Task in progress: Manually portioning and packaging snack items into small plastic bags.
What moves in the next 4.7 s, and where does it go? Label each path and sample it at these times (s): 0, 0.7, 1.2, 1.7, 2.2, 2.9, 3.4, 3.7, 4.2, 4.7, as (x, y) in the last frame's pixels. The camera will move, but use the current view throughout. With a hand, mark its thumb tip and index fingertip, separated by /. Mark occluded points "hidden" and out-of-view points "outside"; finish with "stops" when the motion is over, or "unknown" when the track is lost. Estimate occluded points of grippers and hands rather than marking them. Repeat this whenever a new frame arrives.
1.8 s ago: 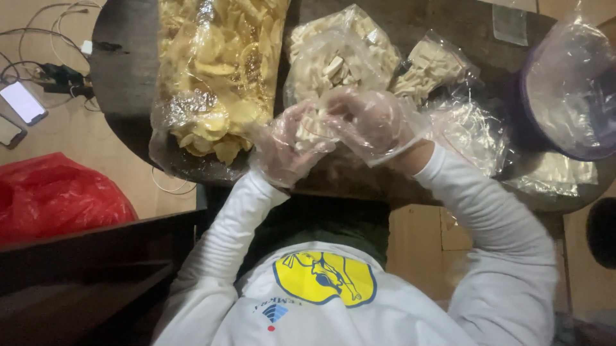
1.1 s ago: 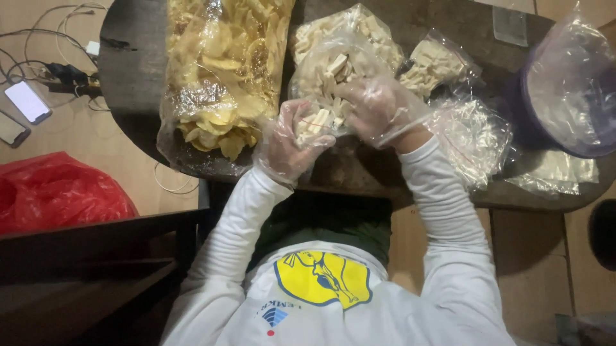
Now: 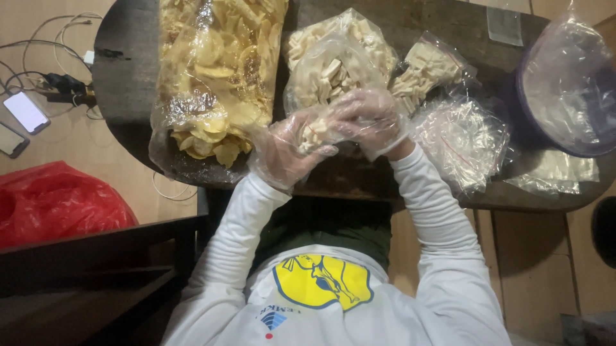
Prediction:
small zip bag of pale snack sticks: (313, 136) (310, 133) (312, 132) (312, 133) (313, 139) (322, 138) (317, 133) (320, 134) (320, 147) (321, 152)
pinch of pale snack sticks: hidden hidden hidden (341, 102) (319, 127) hidden hidden hidden hidden hidden
left hand: (341, 143)/(323, 109) (335, 142)/(307, 106) (329, 144)/(305, 108) (342, 144)/(318, 109) (346, 146)/(325, 113) (339, 163)/(315, 107) (335, 150)/(317, 123) (327, 146)/(318, 117) (314, 149)/(318, 118) (312, 141)/(309, 127)
right hand: (330, 119)/(332, 115) (341, 126)/(332, 116) (347, 133)/(342, 122) (341, 101)/(346, 86) (327, 121)/(331, 115) (332, 138)/(334, 122) (348, 126)/(351, 118) (348, 127)/(346, 124) (344, 126)/(340, 126) (343, 130)/(334, 132)

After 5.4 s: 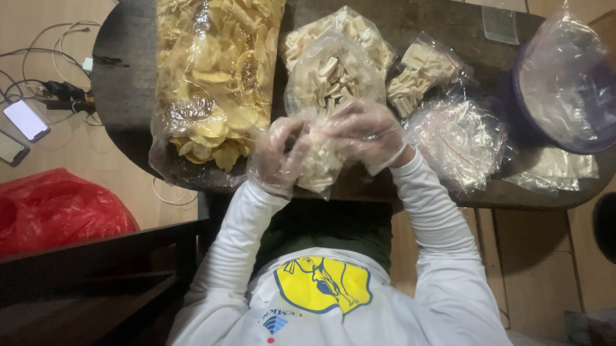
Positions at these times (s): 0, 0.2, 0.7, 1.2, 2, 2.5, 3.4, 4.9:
small zip bag of pale snack sticks: (320, 159) (322, 138) (321, 136) (322, 134) (319, 129) (322, 129) (317, 144) (319, 156)
left hand: (320, 150)/(305, 122) (340, 162)/(314, 106) (334, 146)/(305, 111) (326, 154)/(302, 104) (281, 162)/(313, 145) (333, 147)/(302, 106) (333, 148)/(328, 131) (303, 126)/(311, 124)
right hand: (327, 139)/(327, 135) (340, 130)/(343, 120) (333, 134)/(332, 121) (331, 137)/(330, 117) (365, 131)/(346, 107) (351, 111)/(349, 109) (336, 126)/(334, 122) (340, 138)/(337, 140)

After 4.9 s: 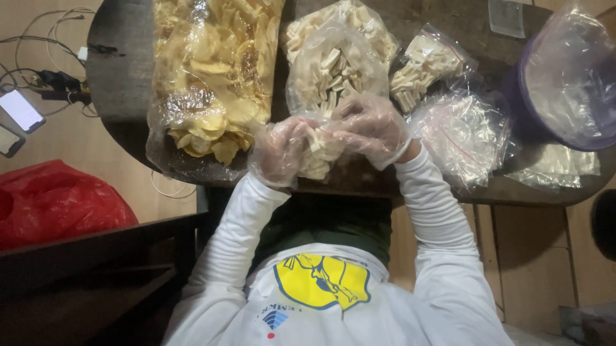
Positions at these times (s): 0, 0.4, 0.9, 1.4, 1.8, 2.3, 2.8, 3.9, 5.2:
small zip bag of pale snack sticks: (320, 151) (322, 154) (395, 122) (422, 81) stops
small clear zip bag: hidden hidden hidden hidden hidden hidden (459, 150) (413, 144) (338, 159)
left hand: (304, 120)/(312, 119) (326, 132)/(318, 132) (368, 116)/(362, 119) (426, 133)/(432, 129) (427, 126)/(437, 114) (468, 125)/(459, 134) (447, 122)/(445, 127) (395, 148)/(397, 134) (329, 160)/(326, 162)
right hand: (342, 134)/(338, 135) (330, 139)/(333, 120) (463, 113)/(435, 100) (453, 64)/(450, 64) (492, 87)/(499, 76) (548, 172)/(501, 139) (470, 149)/(499, 137) (436, 158)/(449, 146) (348, 169)/(350, 164)

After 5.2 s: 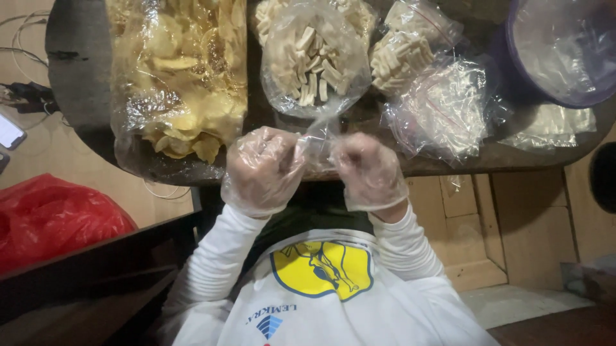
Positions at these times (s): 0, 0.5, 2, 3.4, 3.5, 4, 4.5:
small clear zip bag: (319, 144) (331, 147) (324, 174) (303, 139) (303, 138) (299, 138) (299, 142)
pinch of pale snack sticks: hidden hidden hidden hidden hidden (302, 96) (302, 134)
left hand: (308, 146)/(306, 148) (331, 162)/(326, 148) (338, 194)/(328, 143) (322, 151)/(310, 123) (322, 151)/(312, 124) (319, 150)/(306, 120) (289, 145)/(319, 125)
right hand: (332, 153)/(333, 148) (333, 157)/(334, 143) (315, 185)/(319, 175) (282, 92)/(281, 52) (290, 96)/(297, 54) (300, 71)/(300, 68) (321, 146)/(315, 127)

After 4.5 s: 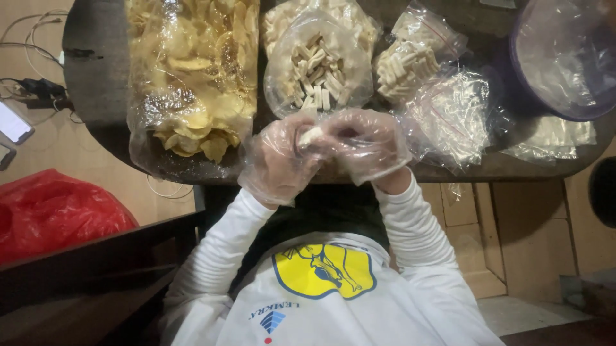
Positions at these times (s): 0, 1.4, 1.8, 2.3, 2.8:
small clear zip bag: (308, 144) (309, 133) (307, 135) (300, 128) (304, 136)
pinch of pale snack sticks: hidden hidden hidden (317, 95) (309, 125)
left hand: (298, 146)/(327, 129) (331, 144)/(313, 119) (335, 147)/(319, 122) (328, 137)/(309, 110) (334, 147)/(312, 112)
right hand: (328, 149)/(323, 131) (324, 115)/(313, 89) (308, 123)/(314, 112) (319, 102)/(317, 89) (309, 124)/(309, 108)

